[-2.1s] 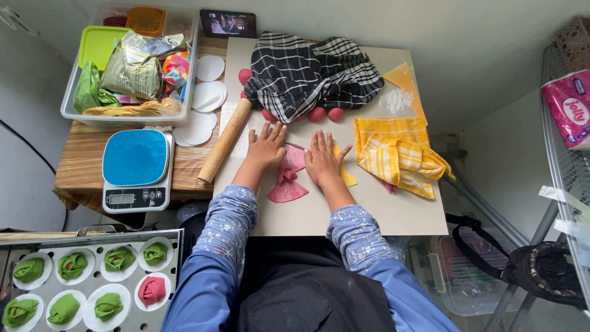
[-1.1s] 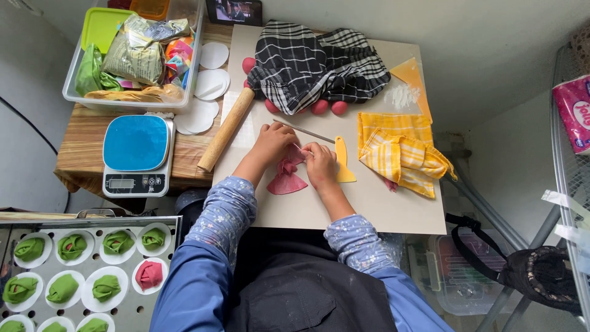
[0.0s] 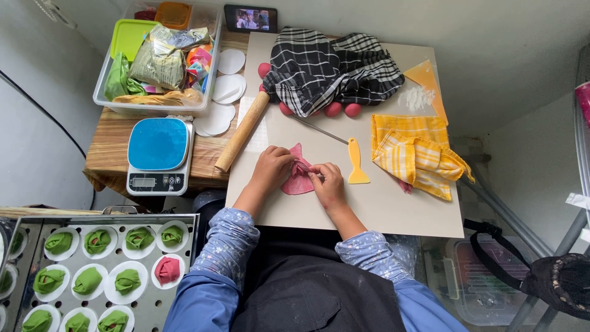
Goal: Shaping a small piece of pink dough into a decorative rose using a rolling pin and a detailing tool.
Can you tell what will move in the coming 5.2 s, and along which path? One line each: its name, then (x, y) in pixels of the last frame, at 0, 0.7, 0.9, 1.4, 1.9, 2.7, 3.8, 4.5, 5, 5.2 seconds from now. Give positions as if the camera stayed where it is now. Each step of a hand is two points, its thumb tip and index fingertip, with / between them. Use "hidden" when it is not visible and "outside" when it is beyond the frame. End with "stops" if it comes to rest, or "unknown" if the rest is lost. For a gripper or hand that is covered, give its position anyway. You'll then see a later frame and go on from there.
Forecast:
left hand: (290, 161)/(296, 160) (295, 163)/(298, 160) (295, 164)/(299, 161) (293, 163)/(300, 158) (288, 169)/(297, 151) (283, 175)/(298, 151) stops
right hand: (308, 173)/(310, 171) (308, 176)/(312, 176) (308, 177)/(313, 176) (313, 171)/(312, 170) (320, 164)/(306, 161) (323, 165)/(310, 166) (323, 166)/(313, 170) (316, 174)/(312, 178) (315, 179)/(308, 182) (322, 173)/(315, 176)

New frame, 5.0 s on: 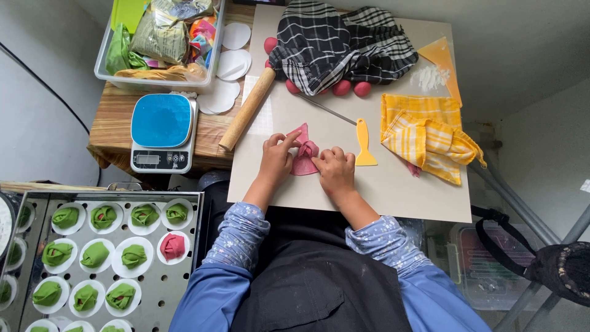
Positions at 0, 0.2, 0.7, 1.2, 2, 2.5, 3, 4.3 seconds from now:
thin metal detailing stick: (329, 111) (329, 111) (322, 113) (327, 143) (323, 147) (324, 149) (319, 160) (315, 172)
left hand: (286, 154)/(301, 132) (285, 154)/(299, 132) (290, 159)/(305, 142) (292, 161)/(306, 143) (291, 161)/(303, 146) (290, 161)/(305, 145) (274, 148)/(282, 128) (294, 199)/(293, 173)
right hand: (321, 161)/(313, 163) (327, 154)/(321, 157) (340, 121)/(344, 123) (318, 155)/(320, 151) (313, 156)/(313, 154) (314, 158)/(314, 156) (325, 163)/(326, 160) (331, 180)/(323, 172)

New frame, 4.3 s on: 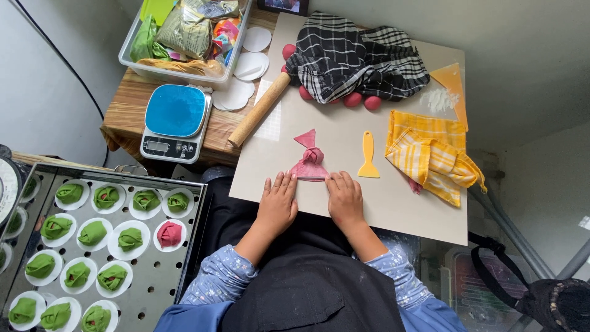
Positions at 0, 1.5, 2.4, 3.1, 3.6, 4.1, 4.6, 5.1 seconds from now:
thin metal detailing stick: (318, 178) (355, 163) stops
left hand: (294, 202)/(296, 177) (296, 161)/(296, 162) (300, 169)/(304, 163) (302, 170)/(304, 166) (295, 165)/(298, 163) (299, 161)/(302, 154) stops
right hand: (332, 188)/(326, 179) (316, 182)/(318, 175) (323, 158)/(318, 155) (327, 155)/(321, 141) (324, 154)/(322, 142) (327, 155)/(323, 142) (331, 158)/(322, 142) (332, 159)/(322, 143)

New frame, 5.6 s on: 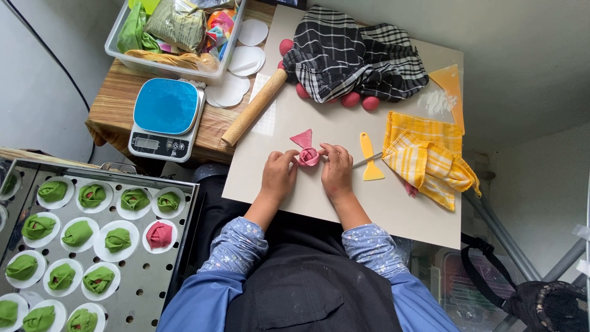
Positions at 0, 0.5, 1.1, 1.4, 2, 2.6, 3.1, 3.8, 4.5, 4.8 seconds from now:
thin metal detailing stick: (356, 164) (356, 164) (350, 170) (347, 175) (349, 138) (340, 137) (340, 136) (337, 139) (304, 151) (306, 147)
left hand: (295, 164)/(298, 154) (295, 169)/(299, 152) (291, 170)/(297, 156) (294, 168)/(297, 165) (296, 169)/(298, 167) (299, 164)/(299, 166) (297, 164)/(298, 165) (293, 166)/(297, 163) (292, 165)/(293, 167) (292, 167)/(293, 167)
right hand: (330, 162)/(320, 145) (331, 162)/(320, 146) (362, 169)/(350, 159) (352, 169)/(352, 171) (341, 141)/(345, 137) (330, 142)/(330, 141) (332, 140)/(329, 141) (330, 142)/(327, 144) (302, 155)/(300, 156) (299, 151)/(299, 153)

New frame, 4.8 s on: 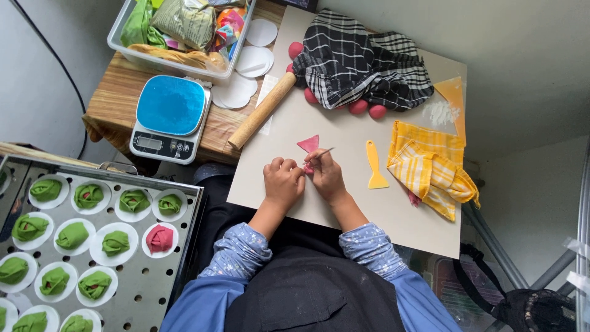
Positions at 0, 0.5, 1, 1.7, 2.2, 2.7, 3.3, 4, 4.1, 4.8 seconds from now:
thin metal detailing stick: (319, 156) (318, 150) (319, 145) (315, 141) (310, 131) (302, 124) (306, 114) stops
left hand: (300, 173)/(301, 173) (299, 177)/(301, 150) (300, 173)/(299, 143) (303, 169)/(299, 141) (296, 153)/(292, 125) (296, 153)/(295, 124) (294, 149)/(299, 136) (304, 171)/(304, 168) stops
right hand: (310, 158)/(309, 160) (319, 152)/(320, 151) (330, 158)/(321, 137) (329, 153)/(319, 134) (320, 137)/(312, 118) (311, 124)/(312, 121) (311, 134)/(311, 133) (309, 150)/(308, 149) (308, 152)/(307, 151) (317, 148)/(315, 149)

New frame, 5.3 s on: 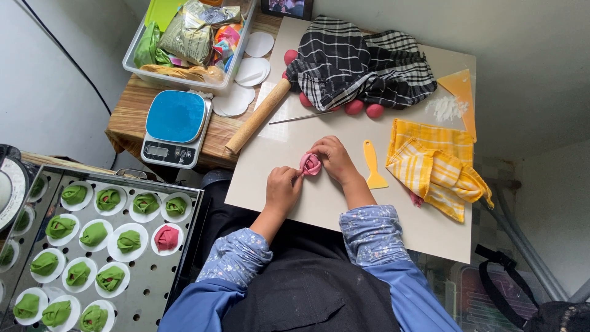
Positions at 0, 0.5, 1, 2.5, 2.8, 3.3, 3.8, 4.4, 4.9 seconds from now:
thin metal detailing stick: (301, 117) (301, 117) (301, 117) (342, 129) (334, 132) (325, 136) (332, 137) (335, 138) (315, 161)
right hand: (315, 151)/(310, 154) (318, 151)/(311, 155) (319, 150)/(312, 158) (332, 139)/(332, 138) (325, 141)/(324, 141) (321, 143)/(319, 144) (328, 143)/(325, 144) (328, 142)/(324, 144) (304, 168)/(305, 164)

